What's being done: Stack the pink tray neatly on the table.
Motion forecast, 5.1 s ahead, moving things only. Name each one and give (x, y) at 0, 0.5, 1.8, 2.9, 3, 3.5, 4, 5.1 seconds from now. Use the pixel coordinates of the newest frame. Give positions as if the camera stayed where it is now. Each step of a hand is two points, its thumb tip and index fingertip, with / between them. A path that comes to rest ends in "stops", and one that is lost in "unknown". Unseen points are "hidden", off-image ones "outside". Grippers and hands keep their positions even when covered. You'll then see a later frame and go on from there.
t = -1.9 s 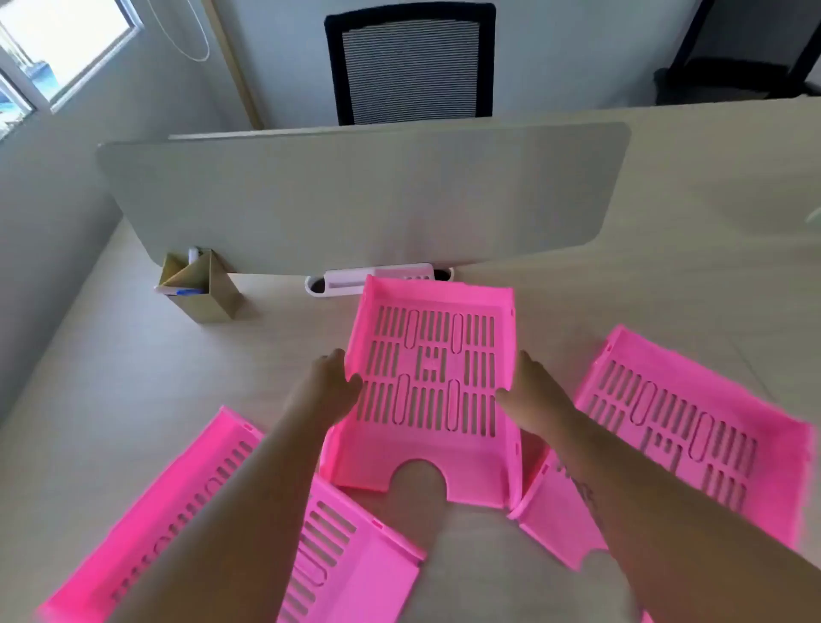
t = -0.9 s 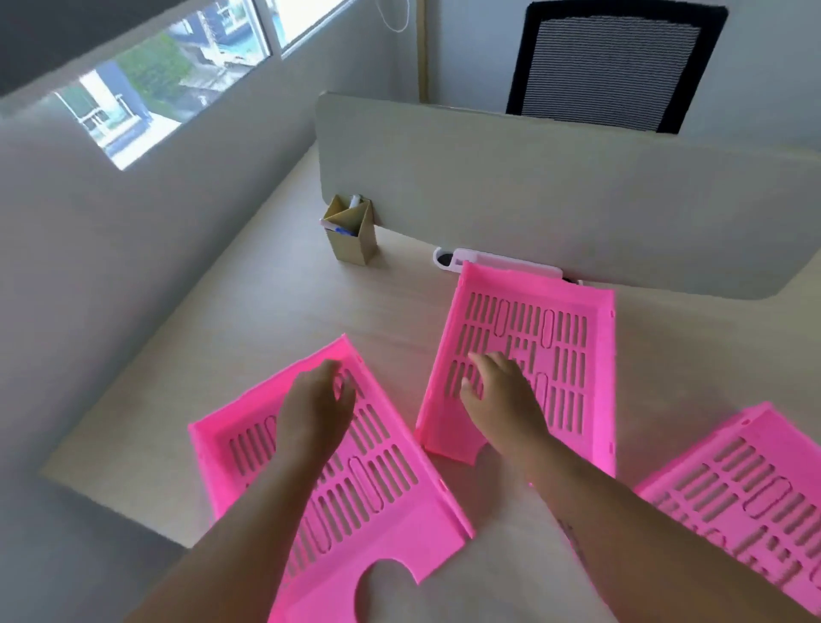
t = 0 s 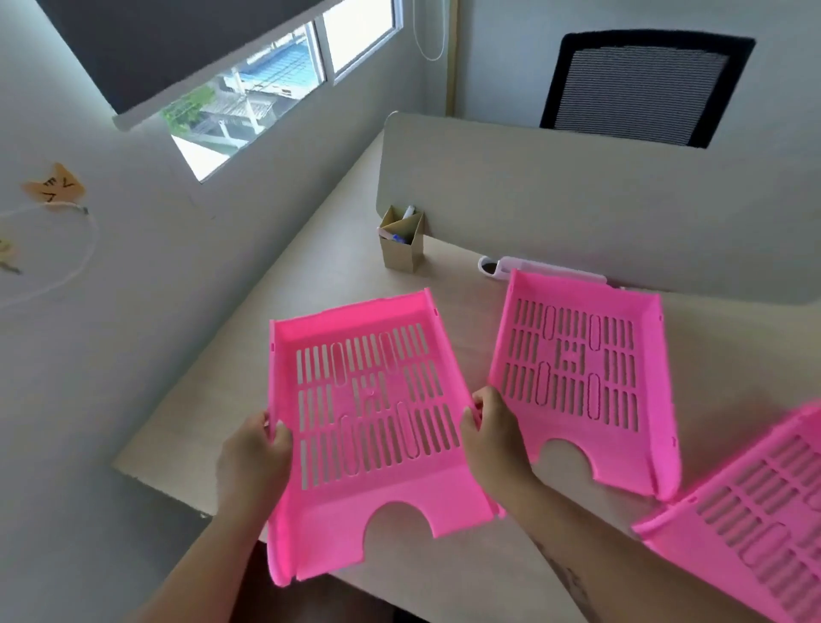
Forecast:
pink plastic letter tray: (375, 411) (569, 355) (573, 343) (549, 332) stops
pink plastic letter tray: (770, 540) (770, 540) (770, 540) (770, 540) (770, 540) outside outside (584, 293)
left hand: (278, 423)/(287, 430) (478, 328)/(487, 326) (496, 339)/(508, 368) (607, 336)/(600, 313) (681, 378)/(674, 352) (699, 491)/(689, 490) (707, 368)/(710, 400) (472, 301)/(471, 324)
right hand: (469, 408)/(468, 417) (681, 397)/(680, 402) (651, 404)/(650, 383) (817, 435)/(796, 439) outside outside outside (655, 318)/(645, 300)

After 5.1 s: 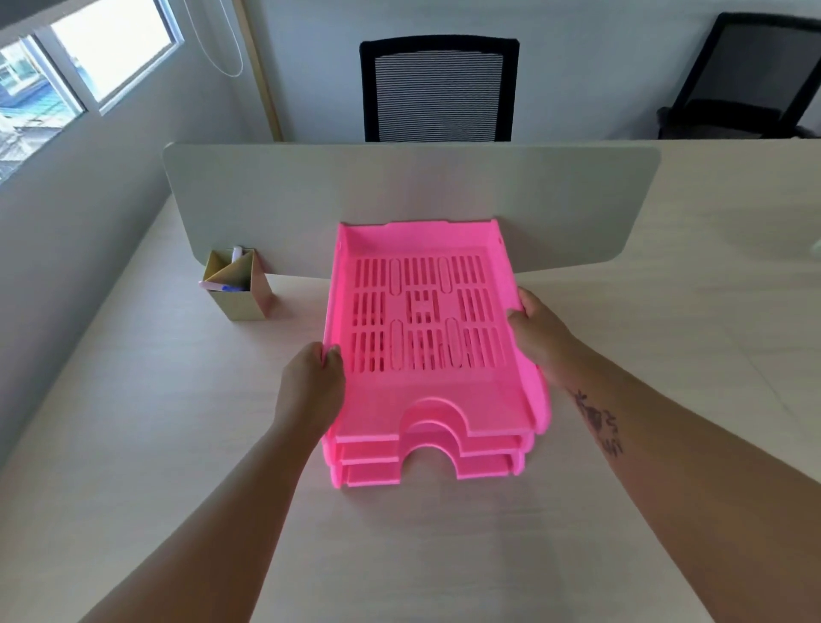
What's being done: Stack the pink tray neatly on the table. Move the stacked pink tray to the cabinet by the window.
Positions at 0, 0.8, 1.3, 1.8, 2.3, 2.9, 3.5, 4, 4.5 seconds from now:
pink plastic letter tray: (428, 441) (427, 436) (425, 441) (400, 447) outside hidden hidden hidden hidden
pink plastic letter tray: (430, 419) (428, 413) (425, 416) (395, 418) (207, 618) hidden hidden hidden hidden
pink plastic letter tray: (425, 324) (423, 312) (419, 316) (374, 306) (42, 533) hidden hidden hidden hidden
left hand: (327, 344)/(335, 369) (347, 405)/(345, 395) (337, 404)/(353, 404) (272, 417)/(301, 418) outside unknown
right hand: (508, 310)/(496, 293) (508, 387)/(505, 365) (503, 393)/(491, 399) (487, 373)/(467, 373) (294, 471)/(279, 478) unknown

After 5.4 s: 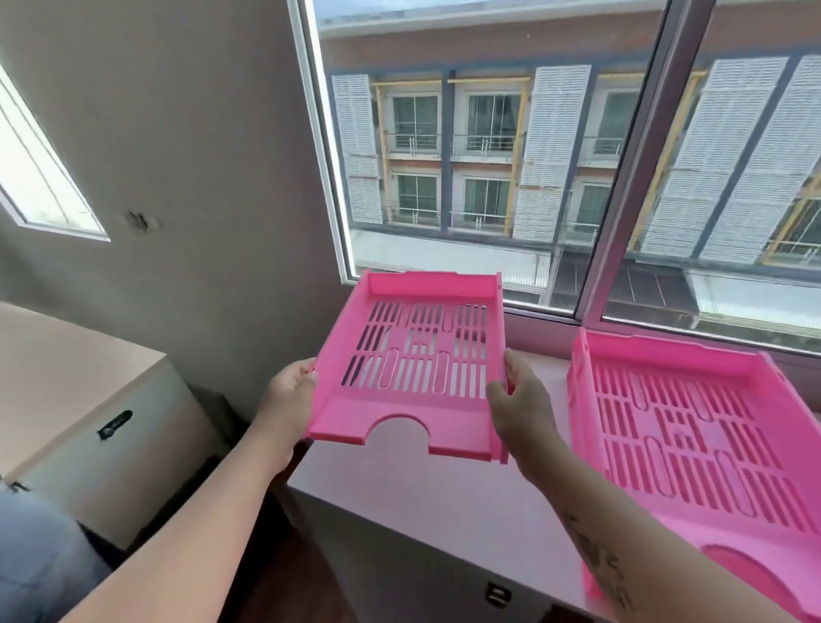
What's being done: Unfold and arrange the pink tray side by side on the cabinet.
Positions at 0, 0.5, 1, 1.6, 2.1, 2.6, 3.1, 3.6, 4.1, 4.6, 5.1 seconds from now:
pink plastic letter tray: (718, 572) (718, 572) (718, 572) (718, 572) (718, 572) (718, 572) (718, 572) (718, 572) (622, 430) (607, 424) (605, 424)
pink plastic letter tray: (686, 450) (686, 450) (686, 450) (703, 460) (614, 425) (679, 430) outside (799, 507) (779, 488) (767, 480) (790, 474)
pink plastic letter tray: (417, 356) (398, 394) stops
left hand: (311, 368)/(327, 361) (308, 409)/(316, 400) (381, 353)/(374, 342) (614, 438)/(592, 418) (521, 406)/(521, 415) (578, 397)/(572, 410) (752, 465)/(748, 475) (722, 474)/(678, 447) (673, 471)/(645, 436) (658, 443)/(640, 425) (669, 470)/(662, 441)
right hand: (500, 387)/(484, 358) (467, 423)/(467, 387) (511, 360)/(512, 341) outside (752, 468)/(740, 423) outside outside outside (801, 530)/(790, 484) (777, 502)/(774, 467) (758, 560)/(716, 507)

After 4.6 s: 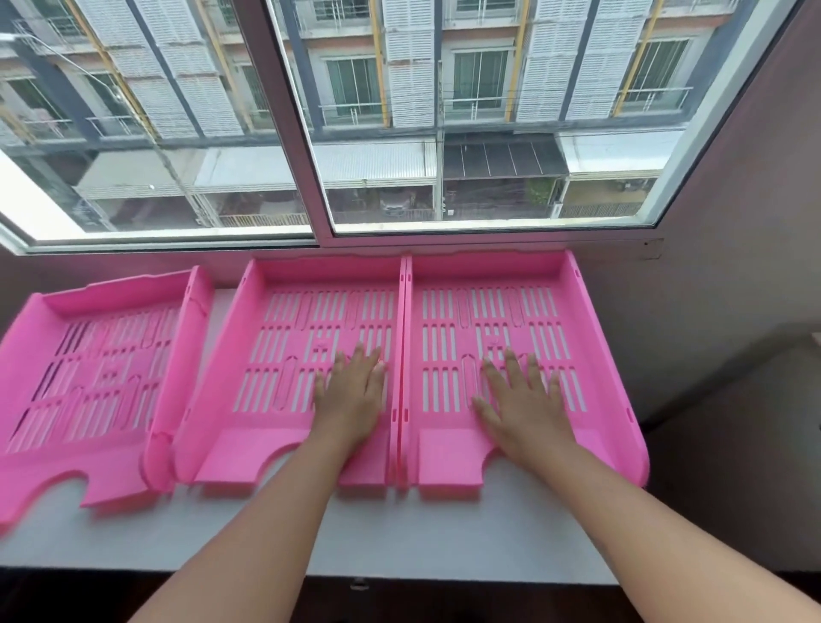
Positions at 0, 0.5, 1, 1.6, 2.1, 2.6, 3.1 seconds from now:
pink plastic letter tray: (317, 364) (317, 361) (312, 367) (308, 365) (308, 364) (298, 369) (301, 369)
pink plastic letter tray: (100, 385) (100, 385) (100, 385) (100, 390) (146, 364) (125, 370) (127, 372)
left hand: (379, 364)/(376, 344) (388, 390)/(391, 357) (367, 389)/(368, 353) (166, 402)/(178, 374) (203, 393)/(221, 363) (208, 432)/(185, 393) (196, 428)/(184, 396)
right hand: (478, 391)/(487, 353) (427, 468)/(423, 415) (420, 440)/(428, 394) (290, 427)/(311, 389) (285, 430)/(309, 387) (375, 438)/(428, 391) (391, 434)/(421, 397)

